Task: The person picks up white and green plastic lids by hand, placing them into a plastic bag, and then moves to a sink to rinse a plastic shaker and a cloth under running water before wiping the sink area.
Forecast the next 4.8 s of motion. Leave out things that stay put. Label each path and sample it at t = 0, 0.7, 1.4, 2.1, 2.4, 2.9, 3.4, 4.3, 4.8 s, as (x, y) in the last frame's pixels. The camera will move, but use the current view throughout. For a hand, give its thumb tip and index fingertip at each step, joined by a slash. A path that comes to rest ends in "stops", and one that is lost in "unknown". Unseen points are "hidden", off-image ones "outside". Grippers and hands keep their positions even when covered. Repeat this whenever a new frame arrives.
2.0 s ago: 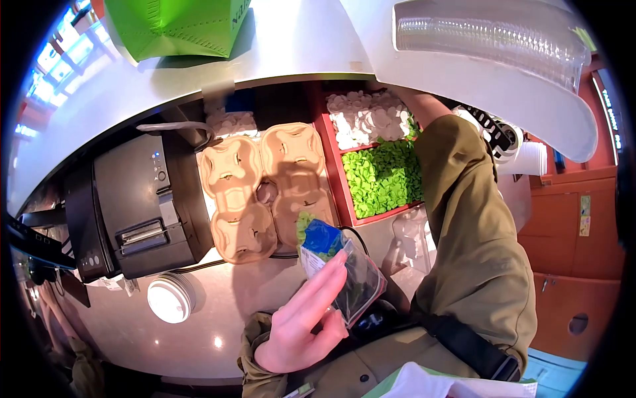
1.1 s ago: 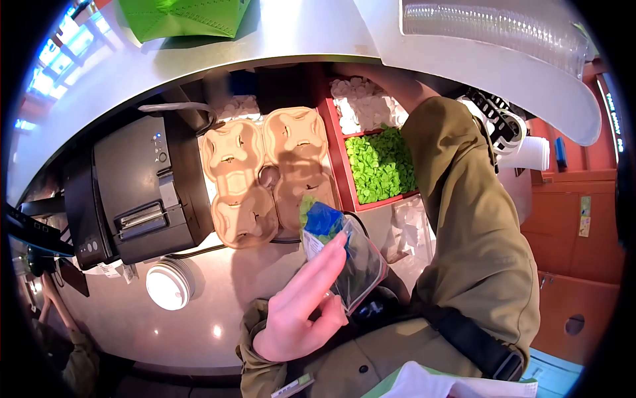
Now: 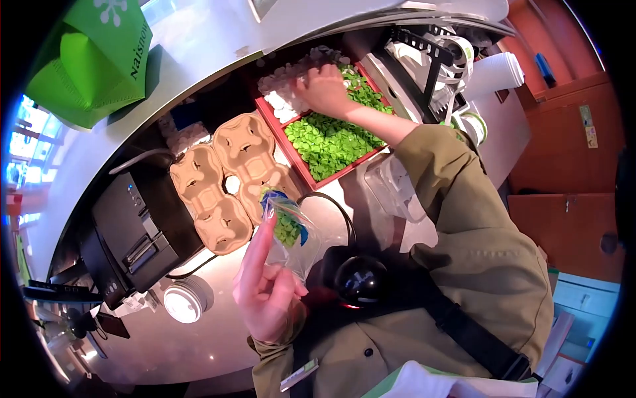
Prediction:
clear plastic bag with blue label holding green lid plugs: (290, 231) (294, 229) (293, 230) (294, 231) (298, 232) (302, 230) (298, 230) (302, 231) (305, 231)
left hand: (282, 277)/(261, 223) (282, 274)/(267, 223) (282, 276)/(263, 226) (284, 276)/(267, 227) (287, 278)/(269, 226) stops
right hand: (291, 83)/(312, 76) (335, 63)/(325, 58) (316, 73)/(334, 73) (321, 70)/(330, 68) (332, 75)/(341, 88) (342, 63)/(336, 58) (320, 73)/(320, 70) (351, 95)/(343, 101) (309, 96)/(316, 81)

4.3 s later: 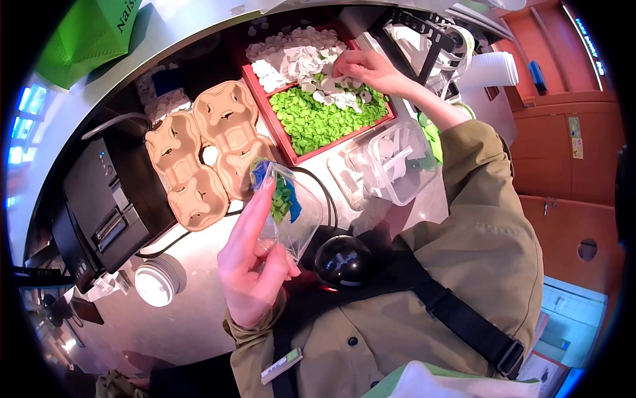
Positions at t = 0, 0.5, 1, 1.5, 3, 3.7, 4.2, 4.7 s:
clear plastic bag with blue label holding green lid plugs: (286, 203) (289, 204) (283, 205) (279, 200) (269, 197) (270, 201) (268, 204) (266, 205)
right hand: (345, 68)/(335, 75) (300, 66)/(307, 53) (335, 95)/(328, 83) (320, 59)/(316, 54) (331, 100)/(329, 84) (331, 95)/(320, 83) (337, 74)/(329, 67) (336, 74)/(331, 67)

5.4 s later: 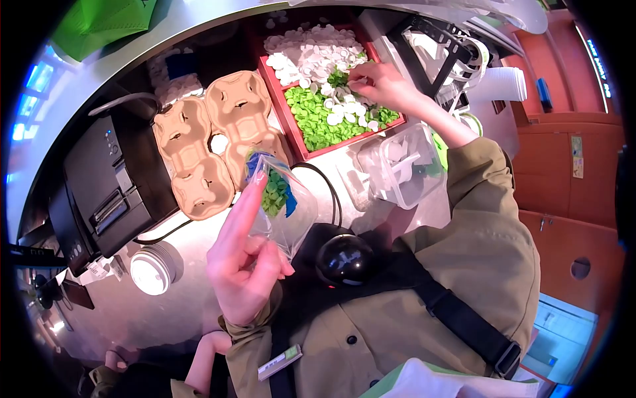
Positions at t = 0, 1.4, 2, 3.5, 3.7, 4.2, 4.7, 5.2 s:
clear plastic bag with blue label holding green lid plugs: (280, 199) (289, 196) (292, 193) (253, 198) (267, 193) (283, 204) (289, 204) (288, 233)
left hand: (263, 248)/(247, 186) (271, 251)/(266, 188) (275, 245)/(266, 183) (269, 247)/(270, 191) (271, 244)/(275, 186) (268, 258)/(264, 192) (271, 250)/(250, 187) (275, 283)/(248, 235)
right hand: (354, 86)/(353, 79) (344, 59)/(345, 47) (330, 52)/(330, 43) (287, 3)/outside (296, 2)/outside (362, 54)/(360, 46) (373, 68)/(371, 66) (361, 110)/(362, 103)

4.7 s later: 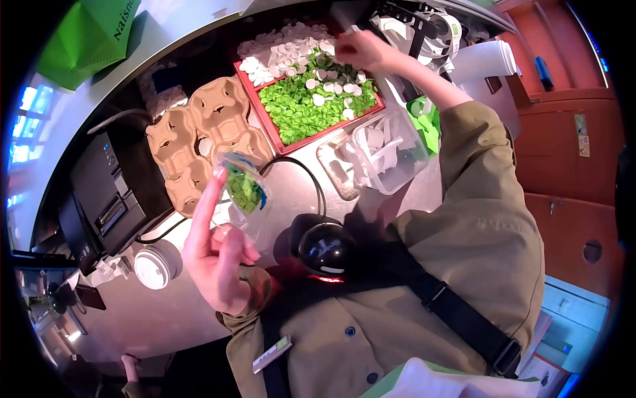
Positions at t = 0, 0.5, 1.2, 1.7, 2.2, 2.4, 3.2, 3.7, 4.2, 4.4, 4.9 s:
clear plastic bag with blue label holding green lid plugs: (245, 192) (253, 220) (245, 242) (243, 232) (224, 229) (218, 234) (219, 232) (218, 231) (221, 229) stops
left hand: (233, 235)/(211, 180) (242, 266)/(218, 223) (239, 283)/(217, 240) (237, 270)/(216, 230) (213, 270)/(179, 244) (209, 273)/(177, 251) (214, 267)/(192, 245) (215, 265)/(192, 245) (224, 262)/(199, 238) stops
right hand: (341, 58)/(340, 56) (332, 100)/(333, 93) (317, 72)/(314, 70) (300, 68)/(290, 61) (311, 61)/(304, 44) (347, 91)/(344, 82) (328, 112)/(318, 104) (314, 37)/(312, 31) (318, 71)/(319, 68) (315, 51)/(314, 48) (334, 83)/(327, 65)

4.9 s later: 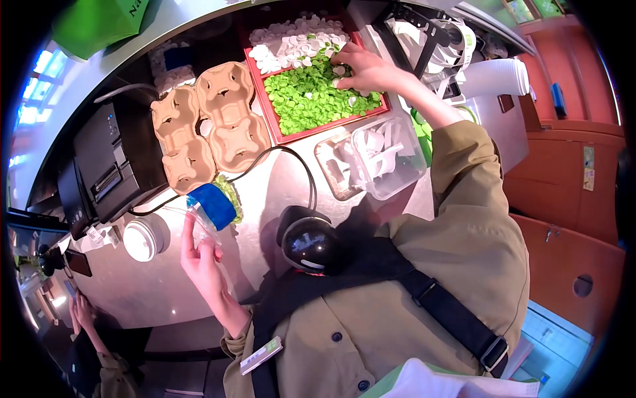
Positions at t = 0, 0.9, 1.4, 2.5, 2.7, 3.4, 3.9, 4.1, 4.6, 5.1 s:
left hand: (209, 240)/(189, 213) (211, 241)/(191, 215) (212, 242)/(194, 215) (214, 240)/(196, 211) (216, 241)/(197, 214) stops
right hand: (340, 80)/(335, 61) (331, 34)/(330, 25) (338, 85)/(338, 77) (362, 76)/(361, 68) (364, 69)/(363, 63) (357, 80)/(357, 74) (373, 100)/(365, 87) (373, 100)/(367, 90) (364, 96)/(358, 90) (374, 65)/(367, 62)

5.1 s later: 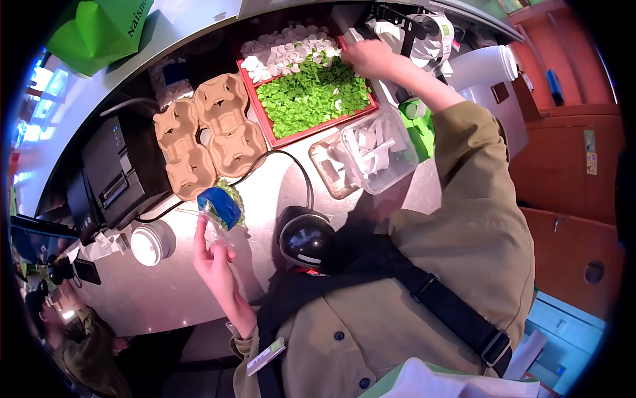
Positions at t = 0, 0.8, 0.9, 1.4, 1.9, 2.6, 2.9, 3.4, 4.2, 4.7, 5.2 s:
left hand: (220, 243)/(201, 216) (219, 238)/(203, 211) (220, 239)/(204, 211) (224, 240)/(208, 211) (229, 236)/(215, 206) stops
right hand: (359, 65)/(352, 64) (361, 74)/(357, 71) (360, 76)/(358, 71) (337, 70)/(331, 64) (329, 43)/(336, 40) (342, 67)/(344, 67) (327, 53)/(326, 47) (305, 48)/(306, 44) (300, 57)/(297, 51) (301, 70)/(303, 67) (305, 37)/(305, 35)

